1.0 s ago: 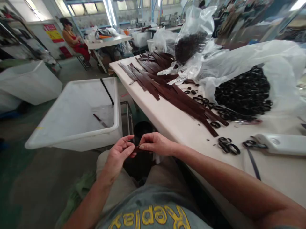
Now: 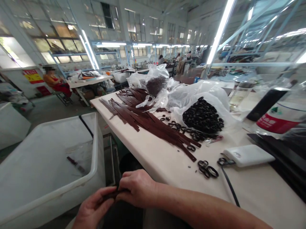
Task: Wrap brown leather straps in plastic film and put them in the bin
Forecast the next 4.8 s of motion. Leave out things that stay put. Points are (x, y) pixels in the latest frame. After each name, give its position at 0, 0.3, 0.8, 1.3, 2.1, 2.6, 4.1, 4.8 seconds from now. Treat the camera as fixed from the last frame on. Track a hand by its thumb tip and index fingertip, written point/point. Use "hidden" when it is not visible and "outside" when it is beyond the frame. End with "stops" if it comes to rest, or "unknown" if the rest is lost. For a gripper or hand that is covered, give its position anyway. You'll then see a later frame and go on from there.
brown leather strap with plastic sleeve: (116, 193) (122, 180) (131, 179) hidden hidden (130, 172) (130, 183) (121, 190)
small brown leather loop: hidden hidden hidden hidden (161, 112) (109, 172) (123, 184) (115, 190)
left hand: (114, 198)/(114, 190) (118, 190)/(122, 184) (129, 179)/(131, 183) (163, 118)/(164, 116) (160, 114)/(161, 112) (109, 175)/(110, 168) (120, 185)/(121, 180) (112, 195)/(111, 187)
right hand: (116, 201)/(121, 194) (123, 189)/(124, 186) (132, 182)/(133, 181) (131, 187)/(136, 187) (133, 187)/(136, 187) (131, 174)/(130, 176) (126, 187)/(127, 187) (123, 194)/(130, 195)

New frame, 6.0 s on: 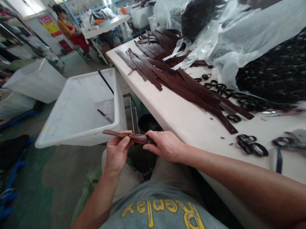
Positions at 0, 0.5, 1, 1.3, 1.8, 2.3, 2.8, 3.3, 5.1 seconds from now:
brown leather strap with plastic sleeve: (140, 139) (138, 145) (132, 132) (148, 124) (138, 150) (135, 173) (131, 158) (137, 160) (150, 130)
left hand: (128, 138)/(127, 133) (143, 148)/(143, 142) (139, 157)/(148, 132) (145, 170)/(146, 166) (118, 177)/(116, 186) (123, 181)/(122, 186) (111, 163)/(111, 165) (128, 155)/(128, 159) (152, 121)/(153, 123)
right hand: (143, 148)/(148, 142) (144, 150)/(147, 149) (143, 151)/(145, 152) (147, 136)/(146, 138) (143, 148)/(146, 156) (142, 176)/(131, 157) (152, 158)/(156, 162) (143, 168)/(139, 160) (151, 137)/(157, 139)

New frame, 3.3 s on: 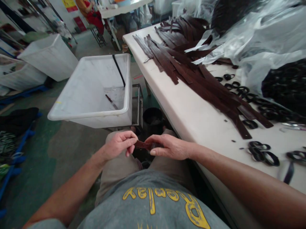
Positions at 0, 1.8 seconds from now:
brown leather strap with plastic sleeve: (144, 146) (161, 120)
left hand: (138, 140)/(136, 144) (165, 112)/(164, 114)
right hand: (150, 154)/(146, 147) (161, 128)/(165, 131)

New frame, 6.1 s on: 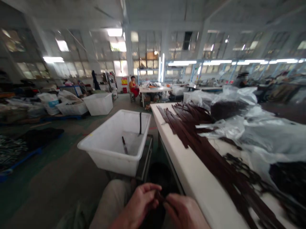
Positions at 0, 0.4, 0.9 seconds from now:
brown leather strap with plastic sleeve: (162, 198) (162, 195) (175, 181)
small brown leather loop: hidden (157, 190) (136, 167)
left hand: (158, 187)/(157, 185) (156, 192)/(155, 187) (134, 164)/(135, 162)

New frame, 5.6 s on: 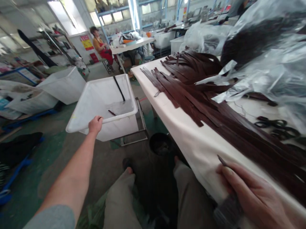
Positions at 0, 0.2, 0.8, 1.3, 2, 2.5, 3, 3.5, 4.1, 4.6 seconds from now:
brown leather strap with plastic sleeve: (230, 194) (235, 204) (236, 210) (200, 216) (191, 227) outside outside (186, 228) (181, 218) (167, 218)
small brown leather loop: hidden hidden hidden (174, 214) (182, 223) outside outside (178, 228) (187, 225) (155, 214)
large white plastic bin: (106, 107) (108, 111) (100, 132) (104, 132) stops
metal frame cart: (139, 127) (139, 132) (143, 140) (148, 135) stops
left hand: (102, 119)/(103, 119) (101, 125)/(102, 125) (94, 152)/(97, 149) (175, 222)/(170, 199) (180, 217)/(180, 208) outside/(188, 227) outside/(172, 219) outside/(174, 216) outside/(188, 220) (156, 221)/(157, 202)
right hand: (224, 171)/(217, 173) (223, 167)/(215, 172) (223, 171)/(214, 176) (205, 227)/outside outside outside outside outside outside outside

